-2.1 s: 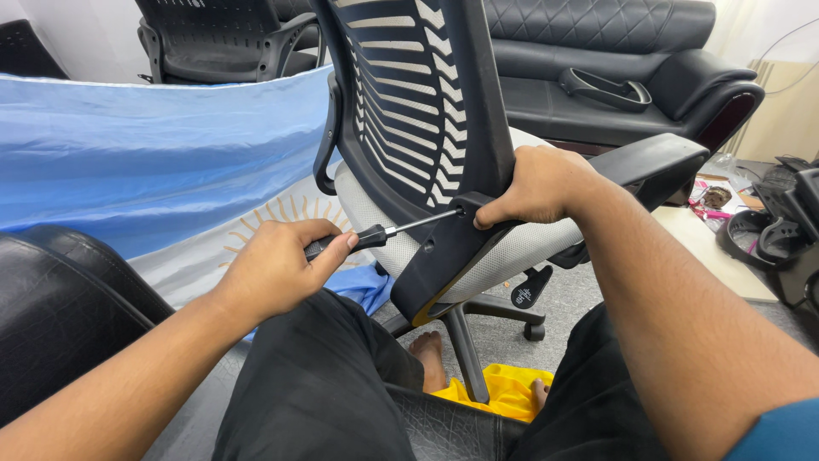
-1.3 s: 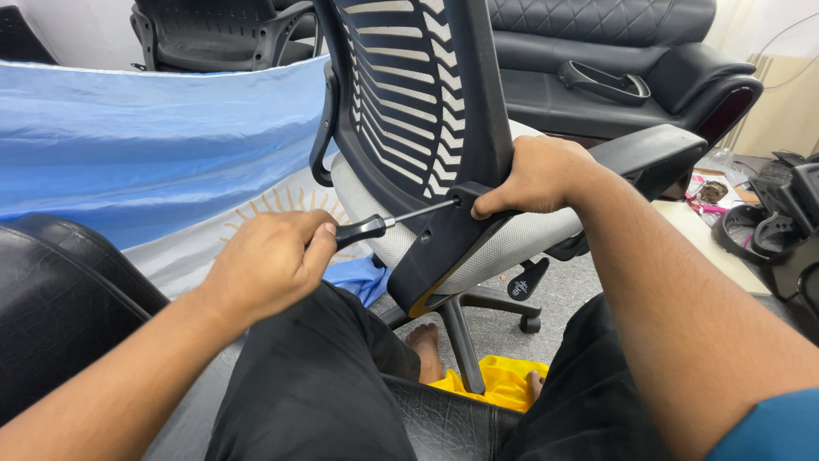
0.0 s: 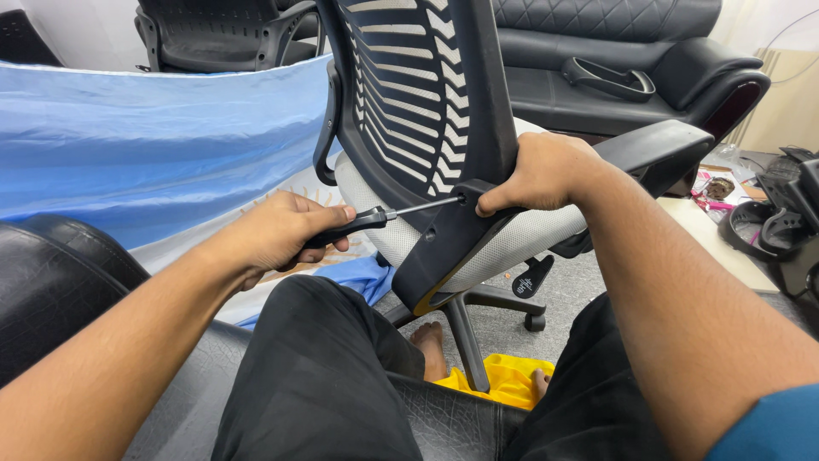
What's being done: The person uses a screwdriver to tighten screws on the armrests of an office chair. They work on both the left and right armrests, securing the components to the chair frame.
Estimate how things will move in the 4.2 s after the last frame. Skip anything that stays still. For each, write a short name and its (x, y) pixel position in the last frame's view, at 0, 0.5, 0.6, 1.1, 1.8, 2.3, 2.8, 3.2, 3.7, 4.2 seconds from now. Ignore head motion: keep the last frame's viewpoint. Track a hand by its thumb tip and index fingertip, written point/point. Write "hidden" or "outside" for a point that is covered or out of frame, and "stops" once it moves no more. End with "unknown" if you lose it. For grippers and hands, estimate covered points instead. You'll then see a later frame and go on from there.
black-handled screwdriver: (380, 216) (385, 223) (387, 223) (385, 224) (371, 223) (376, 229) (359, 227) (307, 251) (222, 337) (174, 357)
dark metal screw: (461, 199) (463, 200) (463, 199) (462, 198) (490, 200) stops
left hand: (353, 211)/(344, 249) (358, 226)/(341, 243) (358, 230)/(341, 237) (360, 237)/(341, 232) (340, 236)/(329, 244) (341, 243)/(335, 251) (330, 265)/(326, 253) (286, 294)/(279, 282) (223, 383)/(202, 383) (169, 428)/(169, 401)
right hand: (485, 215)/(506, 183) (487, 217)/(508, 183) (488, 216)/(506, 182) (484, 214)/(508, 179) (498, 174)/(544, 177) (520, 169)/(540, 153) (441, 176)/(436, 167) (387, 176)/(376, 181) (288, 247)/(288, 250) (171, 332)/(179, 343)

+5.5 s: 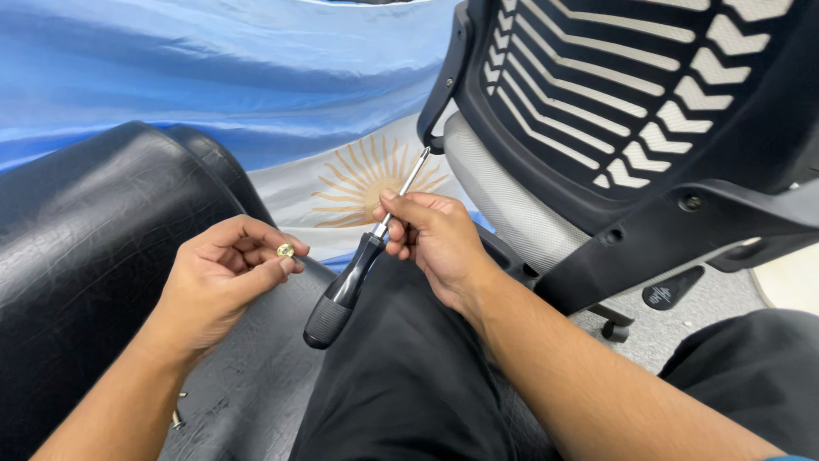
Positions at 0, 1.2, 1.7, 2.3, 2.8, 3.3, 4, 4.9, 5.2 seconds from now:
black-handled screwdriver: (374, 241) (599, 283) (618, 281) (696, 290) (738, 297) (743, 296) (770, 299) (792, 310) (800, 309)
black and grey office chair: (621, 173) (621, 173) (621, 173) (606, 165) (610, 163) (610, 163) (611, 161) (608, 167) (608, 168)
brass-coloured screw: (285, 252) (532, 232) (550, 235) (637, 238) (679, 245) (688, 243) (718, 245) (730, 256) (735, 257)
left hand: (284, 263)/(287, 251) (525, 230)/(526, 205) (541, 257)/(536, 233) (545, 257)/(533, 242) (533, 201)/(529, 206) (543, 194)/(531, 206) (568, 200)/(563, 200) (569, 214)/(567, 216) (569, 215)/(567, 217)
right hand: (390, 194)/(381, 217) (547, 235)/(542, 227) (558, 245)/(563, 245) (636, 247)/(643, 249) (672, 256)/(681, 262) (682, 258)/(693, 260) (709, 253)/(720, 258) (724, 265)/(735, 264) (729, 266)/(739, 267)

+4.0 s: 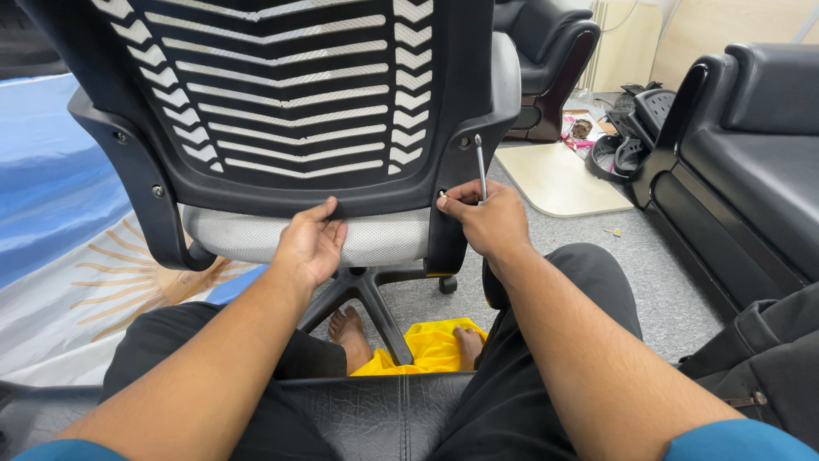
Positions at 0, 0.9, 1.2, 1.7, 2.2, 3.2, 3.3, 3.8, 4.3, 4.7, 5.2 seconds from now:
black-handled screwdriver: (488, 220) (503, 221) (507, 218) (504, 218) (504, 216) (509, 218) (512, 219) (503, 224) (483, 229) (449, 238) (384, 260)
brass-coloured screw: (443, 195) (455, 199) (459, 198) (459, 197) (463, 195) (462, 193) (462, 193) hidden hidden hidden hidden
left hand: (333, 201)/(337, 201) (336, 214)/(343, 214) (335, 215)/(342, 216) (338, 217)/(344, 217) (340, 220)/(344, 220) (335, 217)/(344, 215) (334, 216)/(343, 216) (324, 215)/(334, 219) (306, 216)/(318, 232) (301, 215)/(298, 231) (390, 329)/(369, 288)
right hand: (439, 204)/(450, 204) (453, 208)/(462, 204) (457, 207)/(465, 204) (459, 202)/(469, 202) (465, 200)/(476, 202) (463, 202)/(475, 208) (463, 199)/(478, 200) (456, 201)/(473, 186) (437, 210)/(472, 191) (403, 222)/(463, 205) (347, 226)/(406, 230)

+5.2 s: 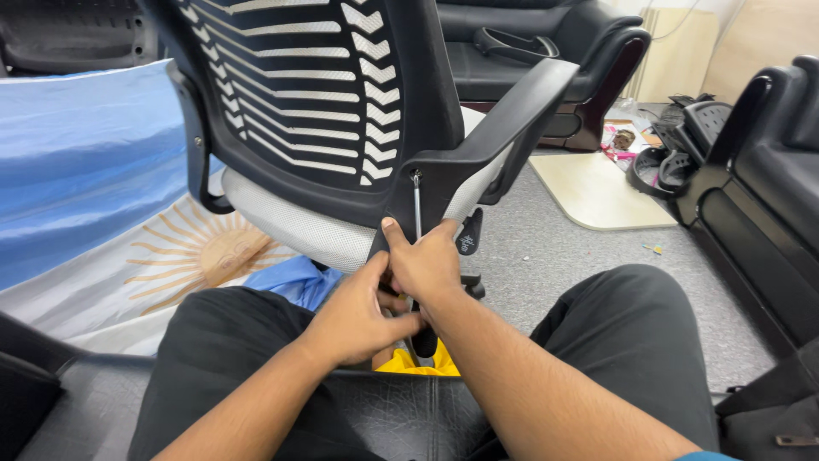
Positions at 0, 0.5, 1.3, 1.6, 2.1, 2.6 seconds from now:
black-handled screwdriver: (420, 259) (349, 270) (268, 296) (266, 287) (265, 278) (260, 270)
left hand: (424, 328)/(404, 285) (350, 319)/(348, 284) (233, 337)/(258, 293) (235, 329)/(255, 287) (231, 319)/(255, 284) (230, 312)/(237, 265)
right hand: (387, 223)/(442, 231) (325, 212)/(371, 218) (360, 212)/(366, 211) stops

